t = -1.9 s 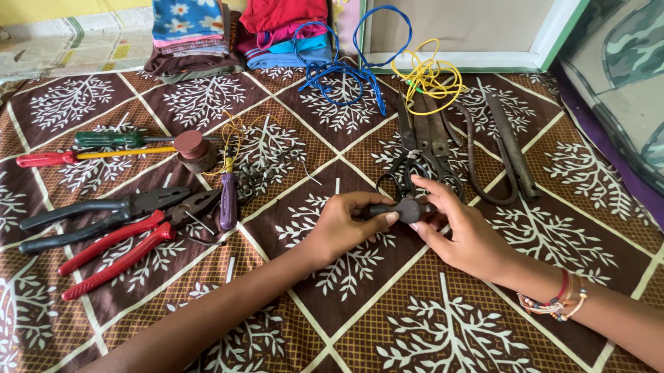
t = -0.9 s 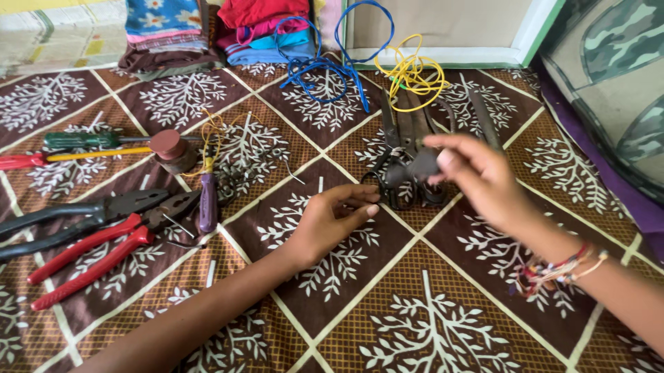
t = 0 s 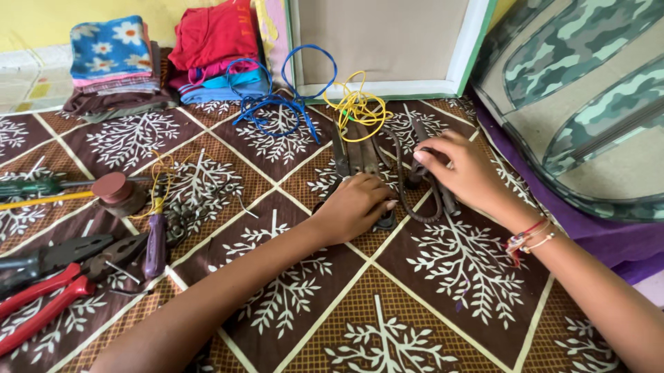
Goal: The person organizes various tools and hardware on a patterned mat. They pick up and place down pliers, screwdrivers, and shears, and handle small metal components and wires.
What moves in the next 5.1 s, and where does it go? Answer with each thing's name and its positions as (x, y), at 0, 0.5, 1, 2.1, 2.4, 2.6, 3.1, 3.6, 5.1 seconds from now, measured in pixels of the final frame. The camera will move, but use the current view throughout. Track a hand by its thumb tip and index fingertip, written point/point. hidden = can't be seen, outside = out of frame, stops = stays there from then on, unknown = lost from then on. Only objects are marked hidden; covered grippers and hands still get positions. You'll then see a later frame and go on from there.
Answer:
red-handled pliers: (67, 284) (67, 284) (67, 284) (67, 284) (70, 288) (74, 287) (58, 277) (118, 220) (288, 201)
left hand: (390, 208)/(392, 196) (392, 208)/(391, 200) (358, 186)/(369, 167) outside outside outside outside (55, 306)/outside (302, 271)/(265, 213)
right hand: (418, 155)/(420, 151) (420, 163)/(414, 149) (428, 152)/(433, 112) (56, 304)/(24, 256) (105, 271)/(64, 246) (110, 269)/(83, 248) (87, 263)/(56, 241) (172, 196)/(120, 171) (302, 175)/(277, 165)

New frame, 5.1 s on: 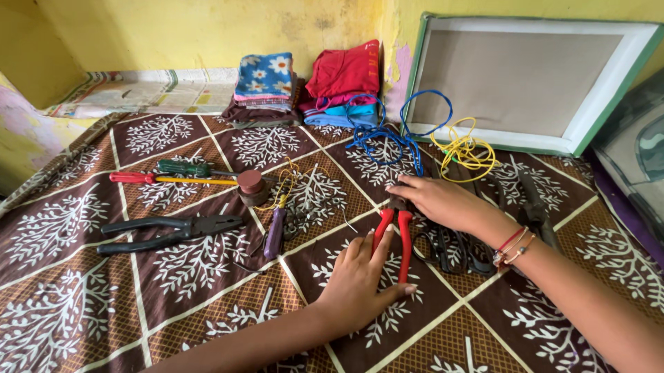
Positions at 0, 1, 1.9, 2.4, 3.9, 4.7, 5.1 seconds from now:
red-handled pliers: (395, 223) (398, 209) (403, 215) stops
black-handled pliers: (182, 229) (182, 229) (166, 234) (165, 236) (368, 214) (373, 217) (373, 221)
left hand: (413, 288)/(382, 228) (391, 262)/(368, 232) (138, 259)/(102, 211) (134, 270)/(99, 220) (357, 246)/(360, 239) (379, 265)/(343, 248) (378, 294)/(352, 247)
right hand: (415, 202)/(393, 189) (410, 192)/(400, 182) (169, 259)/(178, 218) (174, 249)/(178, 217) (371, 199)/(358, 202) (360, 185)/(346, 159) (379, 226)/(354, 192)

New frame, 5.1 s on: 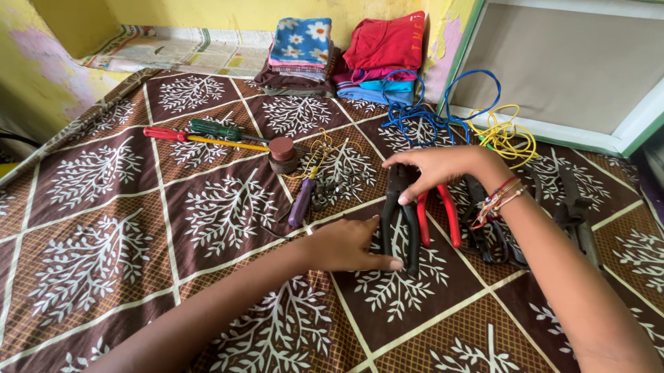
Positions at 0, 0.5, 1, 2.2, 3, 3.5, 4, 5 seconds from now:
red-handled pliers: (434, 197) (434, 197) (433, 191) (441, 210) stops
green-handled screwdriver: (218, 130) (218, 130) (218, 130) (218, 130) (218, 130) (184, 122) (200, 121) (372, 209)
red-handled screwdriver with yellow shaft: (199, 139) (199, 139) (199, 139) (199, 139) (199, 139) (146, 125) (175, 130) (270, 112)
left hand: (400, 269)/(375, 221) (402, 277)/(384, 206) (388, 252)/(382, 200) (333, 160)/(350, 123) (170, 152)/(160, 120) (168, 151)/(133, 110) (155, 135)/(108, 97) (257, 165)/(250, 180)
right hand: (405, 204)/(381, 166) (418, 149)/(412, 132) (415, 163)/(431, 149) (423, 128)/(431, 107) (231, 138)/(233, 124) (217, 127)/(211, 119) (261, 104)/(238, 88) (407, 175)/(389, 165)

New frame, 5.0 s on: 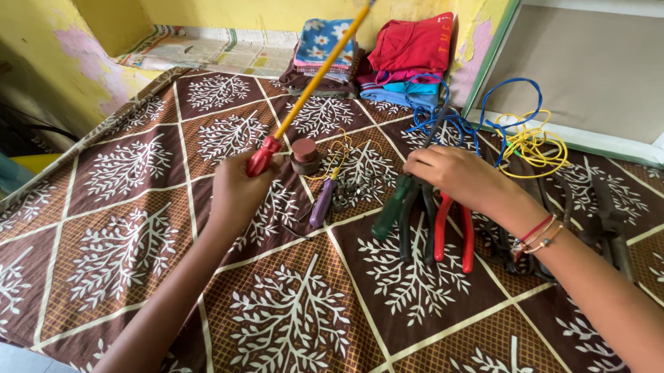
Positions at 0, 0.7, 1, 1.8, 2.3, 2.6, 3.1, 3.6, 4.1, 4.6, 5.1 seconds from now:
green-handled screwdriver: (390, 210) (384, 226) stops
red-handled screwdriver with yellow shaft: (294, 112) (326, 141) (343, 155) (441, 149) (461, 158) (461, 159) (458, 166) stops
small metal bolt: hidden hidden hidden hidden hidden hidden hidden hidden hidden (330, 155) (346, 169)
left hand: (280, 163)/(272, 177) (307, 181)/(295, 190) (316, 195)/(304, 196) (388, 155)/(392, 146) (416, 159)/(422, 142) (420, 160)/(419, 144) (404, 119)/(395, 116) (333, 175)/(333, 137) (340, 193)/(336, 151) (330, 160)/(331, 153) (344, 178)/(345, 164)
right hand: (427, 177)/(409, 168) (412, 197)/(395, 196) (418, 195)/(394, 190) (552, 147)/(534, 141) (541, 180)/(535, 175) (541, 183)/(536, 177) (558, 166)/(556, 162) (380, 192)/(387, 181) (368, 173)/(351, 162) (360, 171)/(354, 168) (356, 164)/(354, 160)

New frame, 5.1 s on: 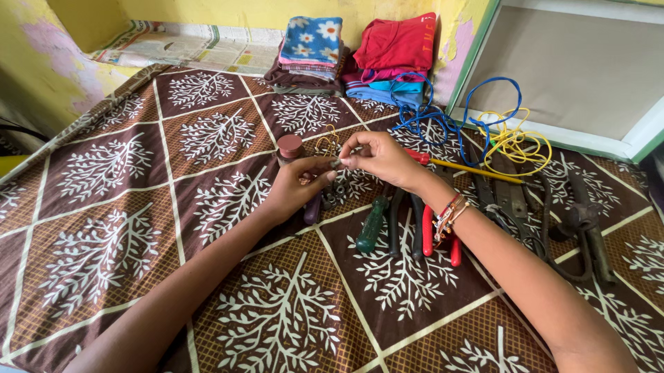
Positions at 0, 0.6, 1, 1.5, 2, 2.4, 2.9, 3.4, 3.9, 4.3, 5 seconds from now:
left hand: (332, 175)/(332, 161) (331, 173)/(330, 169) (330, 175)/(331, 170) (327, 174)/(330, 169) (327, 172)/(331, 170) stops
right hand: (344, 161)/(341, 157) (367, 177)/(367, 172) (345, 171)/(336, 162) (344, 174)/(340, 164) (346, 152)/(360, 175) (342, 173)/(341, 163) (342, 161)/(351, 179) (344, 157)/(357, 181) (349, 145)/(364, 176) (342, 153)/(354, 182) (346, 155)/(351, 171)

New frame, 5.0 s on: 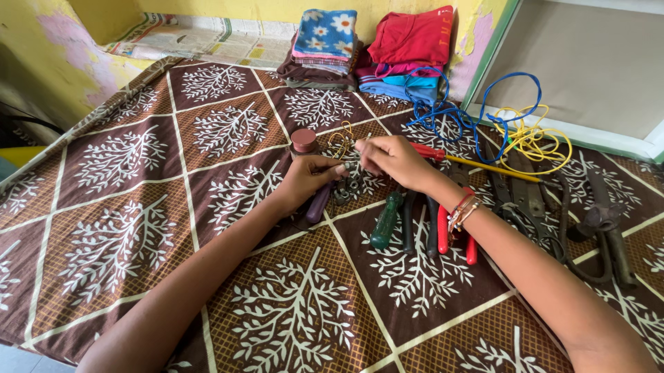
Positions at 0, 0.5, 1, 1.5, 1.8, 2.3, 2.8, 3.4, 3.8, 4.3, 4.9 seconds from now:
small metal bolt: (347, 165) (347, 166) (346, 166) (345, 166) (347, 164) (429, 175) hidden hidden hidden hidden hidden
small metal nut: (354, 163) (352, 166) (351, 165) (348, 165) (351, 163) (432, 176) hidden hidden hidden hidden hidden
left hand: (342, 169)/(346, 170) (343, 170)/(346, 169) (341, 170)/(345, 169) (341, 171)/(346, 169) (340, 168)/(345, 169) (390, 178)/(394, 145) (364, 189)/(363, 172) (344, 180)/(347, 175) (339, 182)/(341, 175) (345, 190)/(346, 175) (348, 185)/(345, 179)
right hand: (359, 150)/(365, 167) (351, 176)/(351, 162) (352, 177)/(351, 159) (351, 171)/(353, 164) (351, 169)/(354, 163) (441, 185)/(435, 173) (498, 238)/(490, 232) (470, 220)/(471, 209) (362, 193)/(361, 185) (369, 170)/(362, 163) (371, 181)/(361, 172)

